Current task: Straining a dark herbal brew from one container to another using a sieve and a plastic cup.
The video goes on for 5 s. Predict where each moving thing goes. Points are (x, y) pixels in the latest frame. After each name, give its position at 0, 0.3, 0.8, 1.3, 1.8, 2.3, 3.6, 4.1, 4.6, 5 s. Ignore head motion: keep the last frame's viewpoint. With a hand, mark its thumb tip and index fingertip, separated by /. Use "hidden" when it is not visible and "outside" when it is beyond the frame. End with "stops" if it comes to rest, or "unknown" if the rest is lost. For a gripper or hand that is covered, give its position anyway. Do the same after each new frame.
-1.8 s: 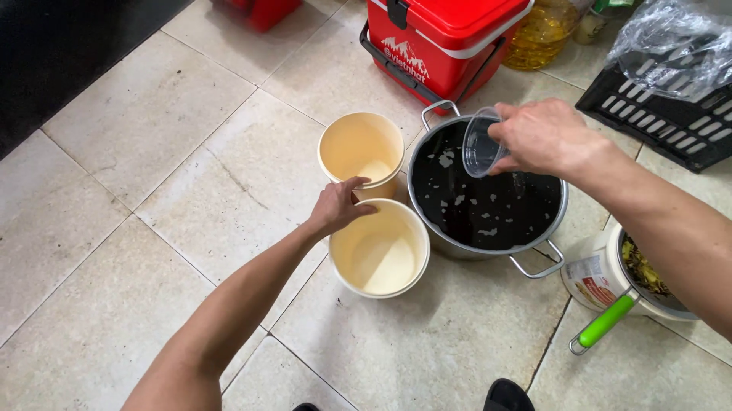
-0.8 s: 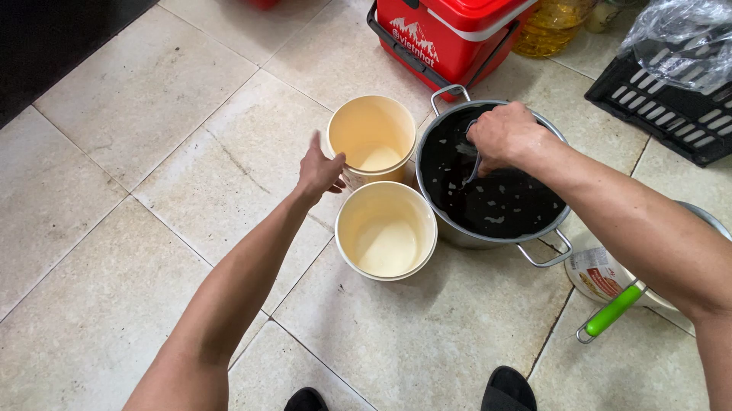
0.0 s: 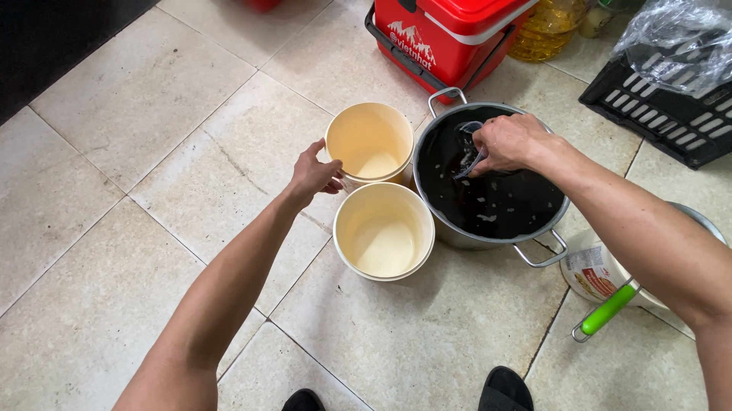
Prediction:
clear plastic cup: (480, 150) (484, 146) (495, 142) (462, 128) (440, 124) (438, 125) (504, 133) (506, 166) (487, 151) (488, 148)
left hand: (339, 164)/(324, 139) (343, 161)/(327, 137) (341, 160)/(325, 137) (336, 159)/(320, 139) (337, 161)/(322, 138) (337, 159)/(325, 137) (341, 159)/(326, 136) (341, 156)/(327, 134) (341, 156)/(325, 134) (346, 157)/(334, 163)
right hand: (476, 175)/(488, 154) (498, 175)/(516, 160) (521, 164)/(529, 154) (488, 136)/(497, 121) (442, 134)/(460, 108) (430, 139)/(444, 110) (487, 133)/(514, 108) (485, 174)/(490, 149) (487, 176)/(493, 155) (493, 175)/(502, 157)

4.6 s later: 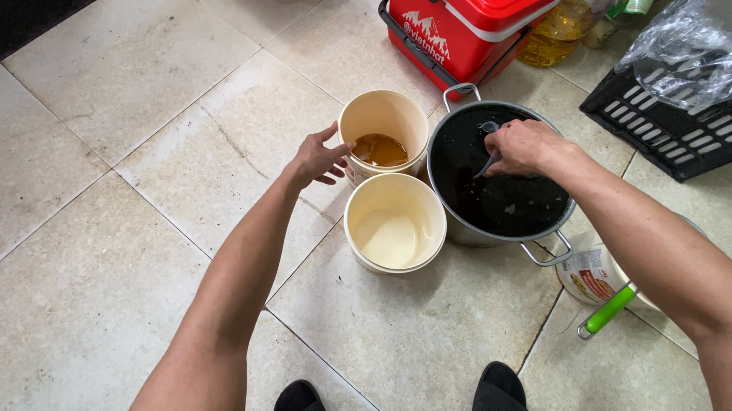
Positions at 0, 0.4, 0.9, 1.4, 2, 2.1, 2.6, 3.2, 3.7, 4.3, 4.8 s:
clear plastic cup: (494, 152) (495, 149) (505, 153) (516, 152) (480, 164) (468, 173) (454, 184) (442, 189) (472, 166) (538, 152) (545, 133)
left hand: (352, 145)/(335, 122) (358, 145)/(342, 151) (356, 195)/(362, 189) (355, 196)/(360, 191) (355, 196)/(359, 191) (355, 197)/(359, 191) (355, 197)/(360, 190) (356, 196)/(361, 189) (358, 185)/(357, 184) (421, 142)/(421, 140) (436, 120)/(436, 127)
right hand: (492, 175)/(499, 156) (498, 175)/(507, 159) (529, 179)/(534, 170) (543, 178)/(544, 174) (523, 182)/(521, 173) (509, 188)/(507, 178) (478, 199)/(482, 182) (457, 194)/(467, 182) (426, 207)/(435, 202) (551, 167)/(570, 152) (559, 156)/(575, 153)

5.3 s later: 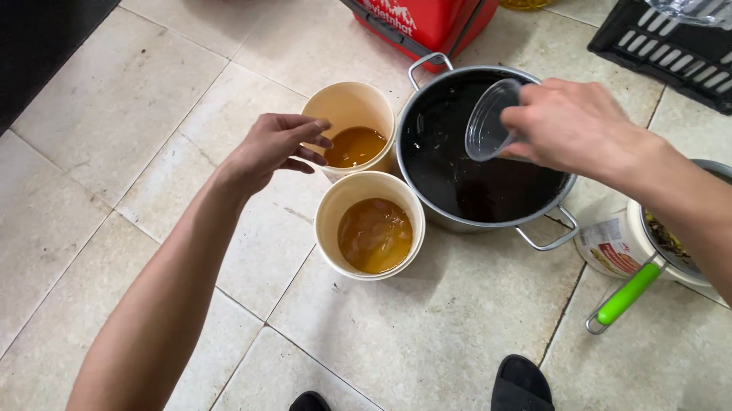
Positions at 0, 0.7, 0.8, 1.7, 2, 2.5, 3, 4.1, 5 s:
clear plastic cup: (499, 121) (480, 139) (482, 138) (495, 126) (486, 117) (437, 104) (437, 108) (445, 101) (496, 101)
left hand: (321, 121)/(328, 124) (315, 137)/(318, 142) (315, 138)/(317, 143) (310, 140)/(312, 146) (308, 144)/(310, 145) (311, 152)/(313, 151) (309, 153)/(316, 151) (311, 150)/(317, 151) (302, 113)/(310, 114)
right hand: (502, 155)/(516, 128) (474, 163)/(473, 140) (473, 162)/(478, 139) (518, 157)/(521, 148) (511, 141)/(511, 132) (451, 109)/(457, 90) (419, 120)/(432, 95) (391, 128)/(389, 94) (521, 118)/(536, 100)

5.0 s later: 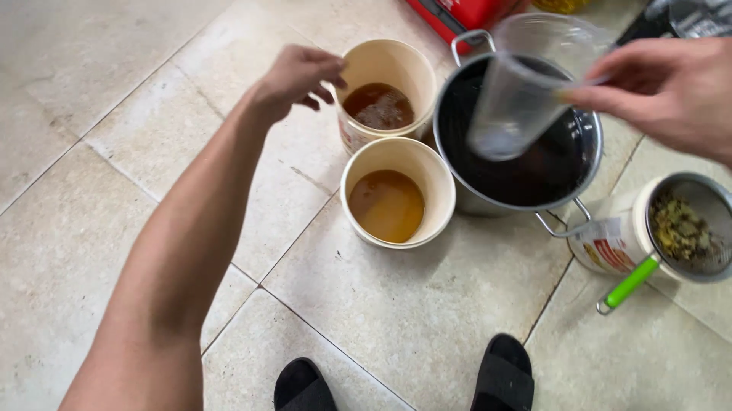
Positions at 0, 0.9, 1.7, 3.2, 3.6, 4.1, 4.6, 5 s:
clear plastic cup: (528, 87) (394, 198) stops
metal sieve with green handle: (686, 231) (686, 231) outside (537, 118) stops
cream plastic bucket of herbs: (629, 233) (629, 233) (665, 234) (672, 99) (658, 87) (651, 75) (645, 69) (645, 65)
left hand: (343, 65)/(347, 69) (645, 304)/(609, 273) outside (527, 176)/(529, 188) stops
right hand: (571, 98)/(584, 85) outside (729, 252)/(709, 262) outside outside outside/(731, 63) outside/(726, 46) (731, 38)/(723, 38)

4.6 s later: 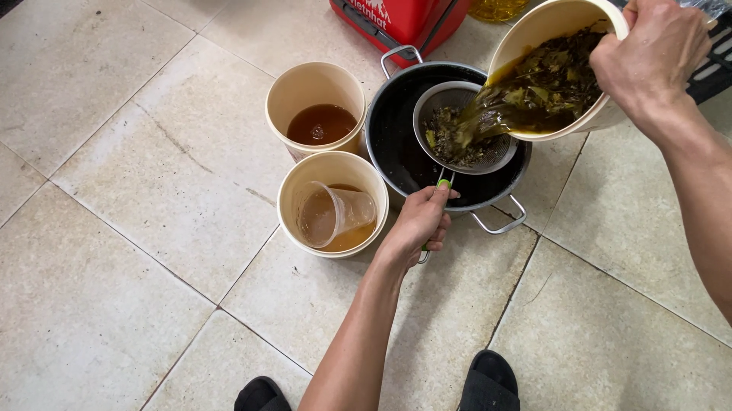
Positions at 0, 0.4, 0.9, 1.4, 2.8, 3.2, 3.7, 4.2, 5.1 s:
metal sieve with green handle: (462, 131) (463, 129) (464, 129) (465, 126) (467, 129) (468, 125) (468, 129) (478, 120) (476, 119)
cream plastic bucket of herbs: (560, 71) (555, 67) (547, 61) (544, 54) (531, 36) (528, 33) (515, 43) (518, 37) (512, 36)
left hand: (444, 183)/(457, 196) (444, 184)/(458, 195) (447, 184)/(459, 197) (448, 182)/(460, 194) (469, 185)/(467, 195) (469, 182)/(467, 194) (479, 186)/(470, 194) (493, 196)/(484, 184) (495, 189)/(486, 191)
right hand: (632, 44)/(625, 43) (624, 36)/(616, 37) (601, 24)/(599, 32) (578, 22)/(579, 23) (520, 43)/(550, 58) (514, 48)/(547, 65) (515, 63)/(538, 74) (543, 55)/(555, 69) (539, 63)/(551, 75)

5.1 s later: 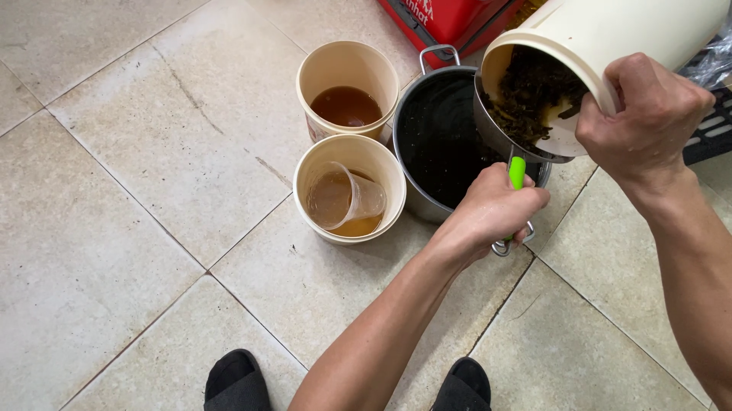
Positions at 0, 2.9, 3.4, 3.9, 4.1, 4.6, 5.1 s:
metal sieve with green handle: (528, 128) (557, 104) (519, 122) (369, 65) (336, 88) (336, 93) (336, 95)
cream plastic bucket of herbs: (595, 51) hidden (565, 69) outside (362, 5) (373, 6) outside
left hand: (543, 197)/(533, 198) (514, 170)/(514, 157) (491, 186)/(485, 172) (340, 138)/(343, 125) (301, 147)/(308, 135) (303, 120)/(318, 143) (315, 92)/(319, 117)

